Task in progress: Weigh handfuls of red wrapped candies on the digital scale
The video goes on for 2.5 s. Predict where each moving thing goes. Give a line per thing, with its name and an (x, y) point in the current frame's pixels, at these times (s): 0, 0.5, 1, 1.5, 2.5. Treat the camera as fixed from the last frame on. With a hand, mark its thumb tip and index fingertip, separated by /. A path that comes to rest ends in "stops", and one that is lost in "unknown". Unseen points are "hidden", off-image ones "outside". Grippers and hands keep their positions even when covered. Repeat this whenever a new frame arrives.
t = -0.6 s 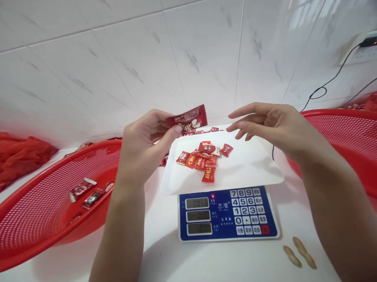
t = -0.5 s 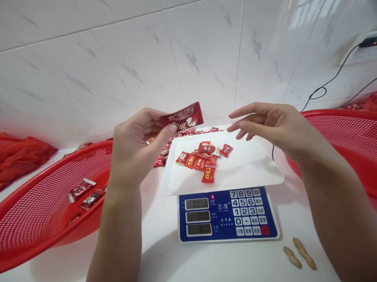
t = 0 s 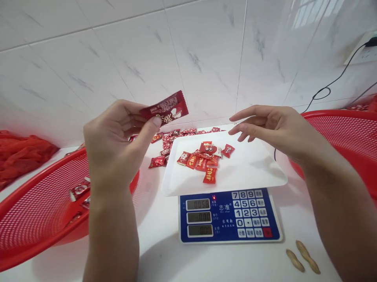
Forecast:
dark red candy packet: (166, 110) (154, 115) (148, 121) hidden hidden
left hand: (161, 122)/(158, 113) (149, 122)/(146, 118) (145, 128)/(142, 127) (190, 157)/(184, 137) (216, 171)/(213, 143)
right hand: (236, 126)/(230, 123) (232, 127)/(228, 125) (230, 130)/(227, 129) (228, 147)/(223, 136) (222, 161)/(219, 151)

